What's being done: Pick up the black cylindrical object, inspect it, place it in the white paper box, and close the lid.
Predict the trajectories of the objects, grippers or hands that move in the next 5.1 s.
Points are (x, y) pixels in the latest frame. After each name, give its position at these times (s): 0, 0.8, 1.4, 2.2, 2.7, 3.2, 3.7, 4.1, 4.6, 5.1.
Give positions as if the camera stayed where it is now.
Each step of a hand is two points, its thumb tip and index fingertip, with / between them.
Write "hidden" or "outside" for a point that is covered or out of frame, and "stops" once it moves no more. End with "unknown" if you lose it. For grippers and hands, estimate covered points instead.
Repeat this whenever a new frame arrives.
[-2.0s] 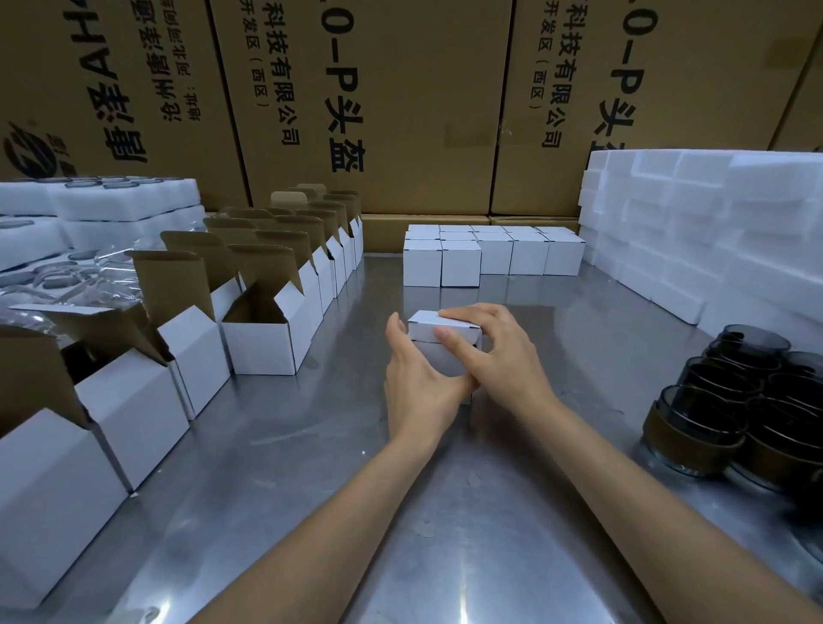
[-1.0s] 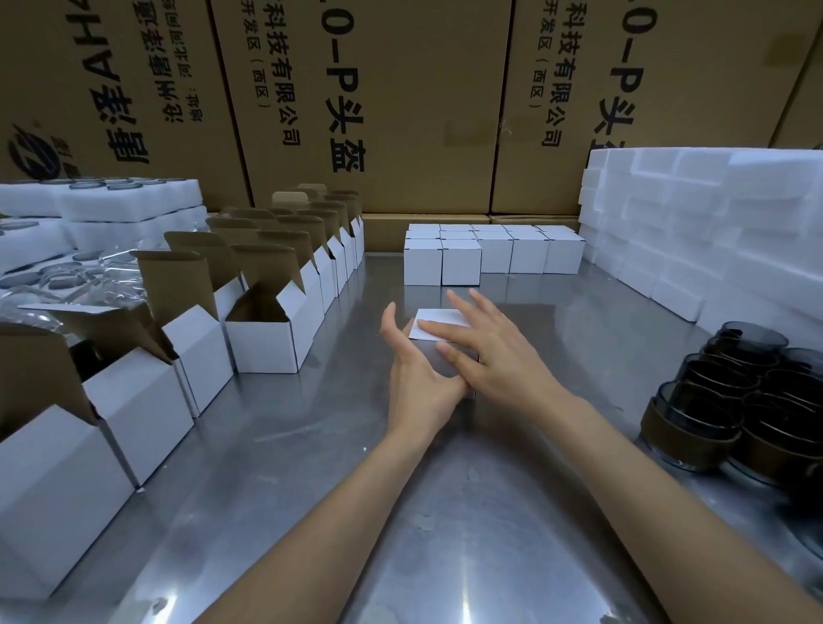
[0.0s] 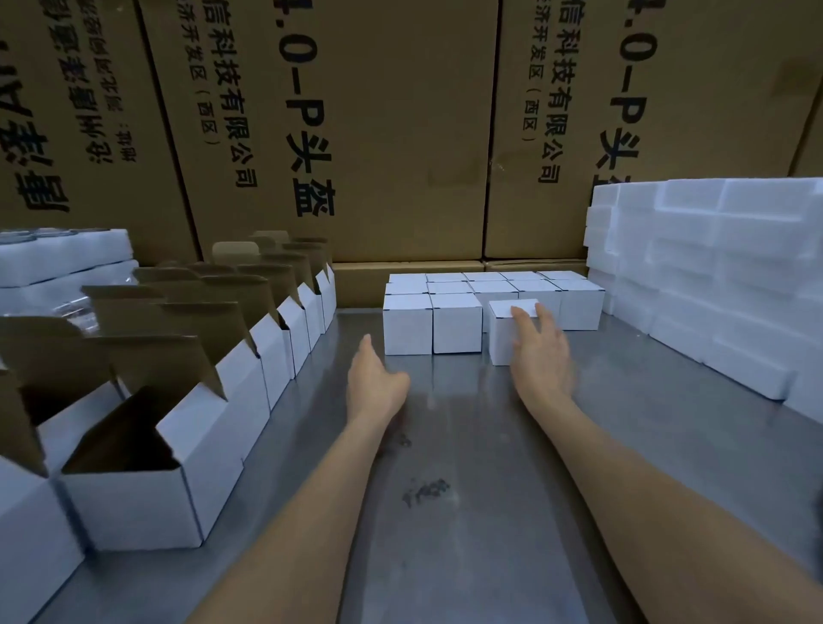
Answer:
black glass cup with brown band: outside outside outside (754, 478) (434, 505) (490, 484) (498, 485) (477, 513) (502, 486) (518, 488)
left hand: (397, 372)/(363, 333) (410, 381)/(394, 339) (432, 482)/(437, 436) (428, 493)/(437, 451) (454, 501)/(438, 441) (478, 515)/(466, 420) (492, 513)/(469, 419) (415, 406)/(472, 494) (494, 450)/(443, 417) (500, 516)/(499, 422)
right hand: (531, 343)/(522, 303) (505, 351)/(524, 322) (570, 398)/(567, 386) (689, 420)/(693, 415) (443, 473)/(422, 442) (446, 505)/(482, 425) (451, 488)/(495, 422) (490, 475)/(480, 459) (504, 444)/(481, 417) (476, 469)/(515, 412)

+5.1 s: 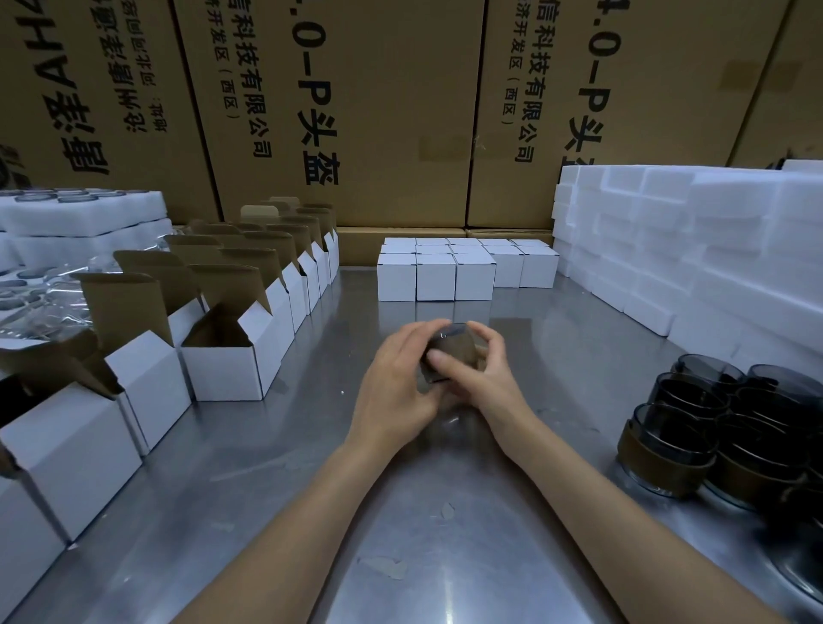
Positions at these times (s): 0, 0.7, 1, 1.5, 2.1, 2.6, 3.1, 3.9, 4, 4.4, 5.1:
small white paper box: (229, 359) (229, 359) (229, 359) (229, 359) (229, 359) (232, 360) (364, 345) (413, 365) (412, 366) (422, 366) (419, 371)
black glass cup with brown band: (451, 352) (457, 339) (439, 332) (443, 338) (449, 374) (447, 381) (449, 380) (468, 391) stops
left hand: (446, 379)/(447, 323) (452, 368)/(438, 308) (441, 362)/(416, 313) (444, 366)/(428, 312) (413, 404)/(449, 362) (289, 352)/(229, 329) (390, 336)/(373, 317) (421, 322)/(403, 286) (415, 320)/(372, 289) (357, 326)/(363, 295) (392, 315)/(379, 308)
right hand: (432, 350)/(462, 325) (431, 355)/(475, 326) (485, 323)/(431, 345) (429, 353)/(464, 324) (420, 397)/(455, 346) (454, 341)/(470, 338) (458, 340)/(465, 341) (436, 335)/(457, 332) (431, 333)/(448, 343) (480, 330)/(481, 375) (477, 340)/(483, 378)

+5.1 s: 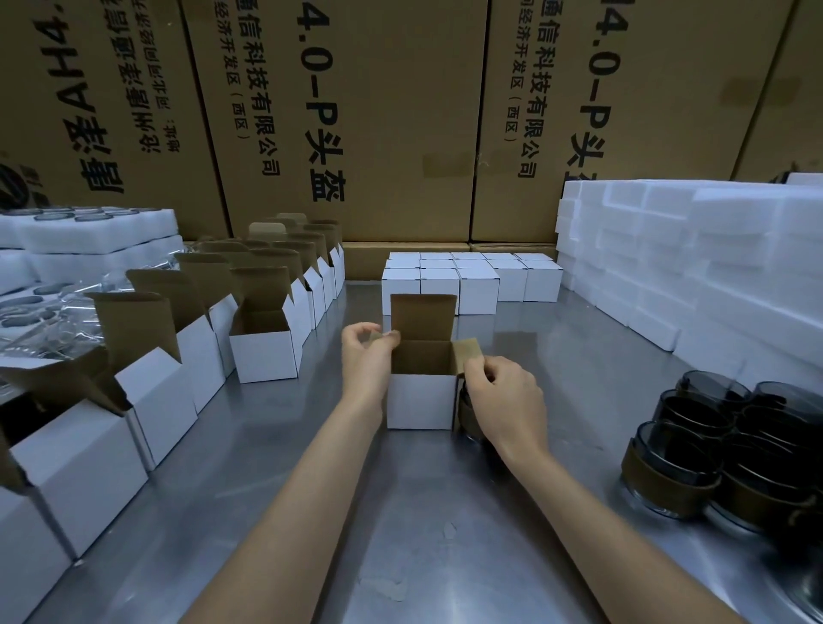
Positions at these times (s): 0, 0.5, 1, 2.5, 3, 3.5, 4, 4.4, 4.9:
small white paper box: (422, 387) (417, 390) (425, 389) (429, 393) stops
black glass cup with brown band: (472, 412) (472, 412) (483, 408) (423, 374) (432, 376) (432, 376) hidden hidden hidden
left hand: (395, 332)/(383, 324) (382, 358)/(411, 327) (392, 359)/(417, 324) (400, 357)/(422, 325) (397, 338)/(418, 309) (450, 347)/(400, 318) (468, 387)/(460, 353) (458, 371)/(458, 350) (438, 361)/(443, 330)
right hand: (479, 356)/(486, 394) (474, 357)/(483, 397) (445, 371)/(467, 358) (440, 355)/(431, 358) (453, 360)/(450, 330) (442, 374)/(448, 325) (471, 355)/(445, 350) (465, 346)/(444, 353) (452, 368)/(443, 352)

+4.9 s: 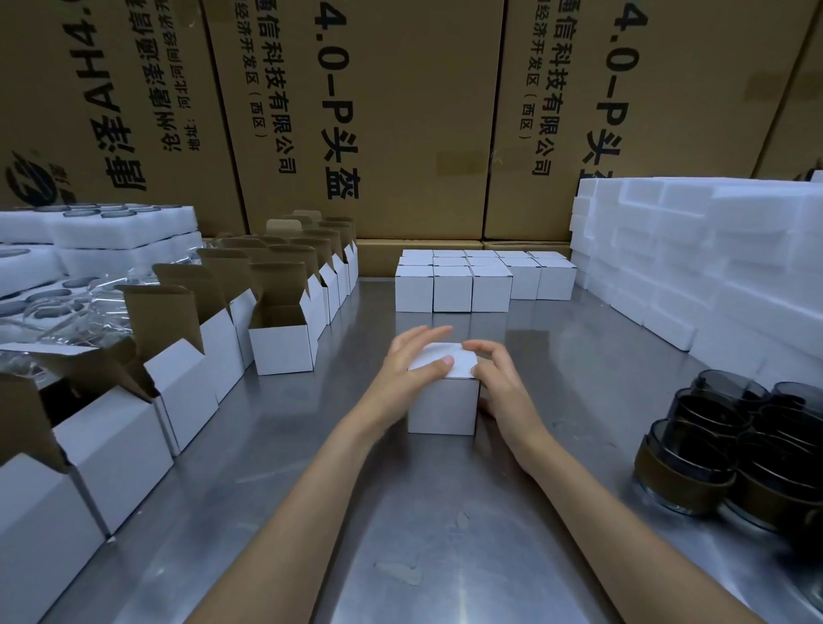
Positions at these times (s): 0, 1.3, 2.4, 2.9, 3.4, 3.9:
small white paper box: (442, 391) (531, 294) stops
black glass cup with brown band: (727, 394) (727, 394) (727, 394) (727, 394) (725, 405) (488, 396)
left hand: (452, 356)/(457, 326) (428, 305)/(412, 293) (425, 318)/(419, 294) (428, 372)/(445, 355) (421, 389)/(442, 374) (464, 408)/(439, 357)
right hand: (466, 363)/(457, 347) (525, 295)/(546, 283) (523, 308)/(531, 303) (540, 358)/(561, 340) (628, 372)/(648, 360) (462, 359)/(470, 327)

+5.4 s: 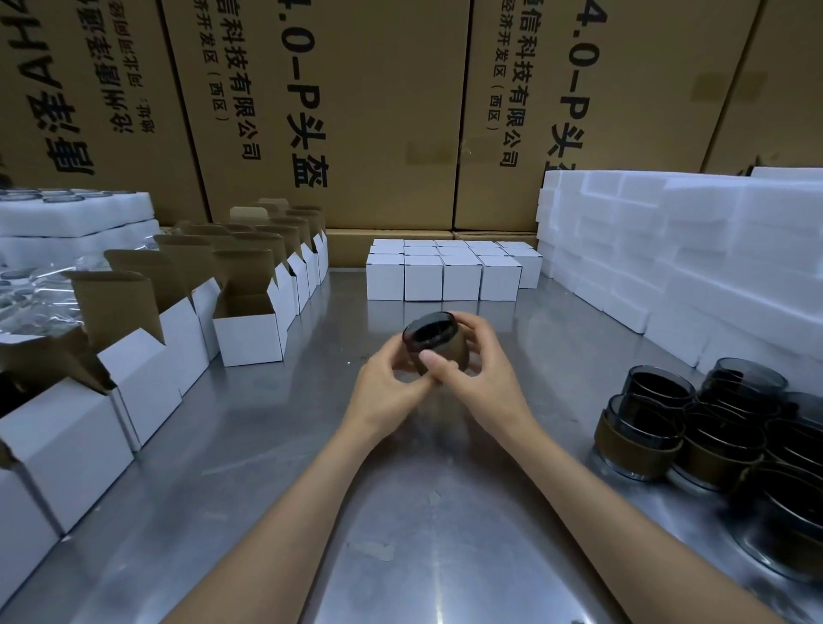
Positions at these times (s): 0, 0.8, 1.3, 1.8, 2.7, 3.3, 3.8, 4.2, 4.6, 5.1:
small white paper box: (251, 328) (251, 328) (251, 328) (251, 328) (251, 328) (251, 328) (251, 328) (251, 328) (253, 331) (358, 339)
black glass cup with brown band: (436, 344) (434, 342) (445, 344) (448, 348) (442, 336) (441, 340) (463, 336) (440, 380) (431, 390) (425, 392)
left hand: (449, 370)/(438, 338) (412, 326)/(449, 353) (447, 358)/(431, 338) (447, 374)/(429, 323) (445, 363)/(419, 314) (445, 368)/(423, 317) (423, 370)/(393, 308) (305, 354)/(255, 304) (295, 345)/(262, 311) (388, 351)/(371, 337)
right hand: (418, 357)/(442, 317) (433, 361)/(447, 321) (445, 347)/(458, 325) (459, 327)/(458, 325) (469, 329)/(424, 347) (476, 318)/(437, 340) (448, 344)/(472, 330) (417, 406)/(442, 346) (406, 417)/(431, 362) (397, 413)/(422, 365)

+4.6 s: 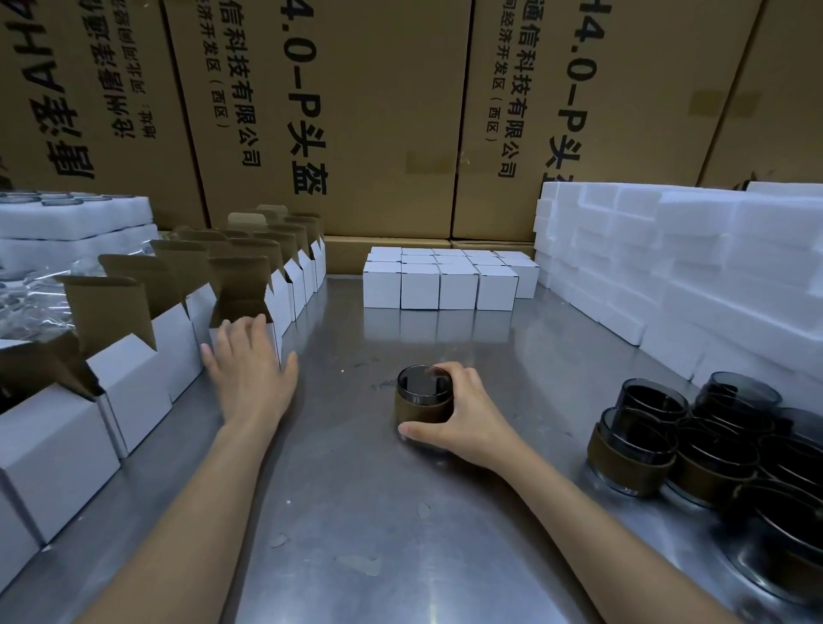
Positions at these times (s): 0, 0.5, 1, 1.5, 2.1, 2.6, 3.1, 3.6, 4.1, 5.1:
small white paper box: (247, 337) (352, 347) (401, 366) (404, 370) (411, 372) (411, 374) (415, 376) (432, 386) (433, 387) (424, 400)
black glass cup with brown band: (424, 400) (418, 402) (428, 420) (428, 420) (428, 420) (427, 423) (440, 347) (431, 362) (434, 366) hidden
left hand: (289, 353)/(256, 318) (381, 360)/(365, 345) (401, 339)/(401, 311) (387, 326)/(382, 317) (352, 344)/(366, 311) (408, 361)/(369, 319) (408, 359)/(371, 314) (434, 375)/(406, 316) (408, 316)/(423, 317) (430, 387)/(445, 362)
right hand: (398, 427)/(425, 372) (389, 423)/(416, 374) (464, 337)/(453, 379) (428, 344)/(430, 340) (467, 352)/(440, 358) (405, 391)/(435, 401) (430, 349)/(437, 353) (438, 362)/(438, 374) (501, 338)/(475, 336) (456, 345)/(437, 361)

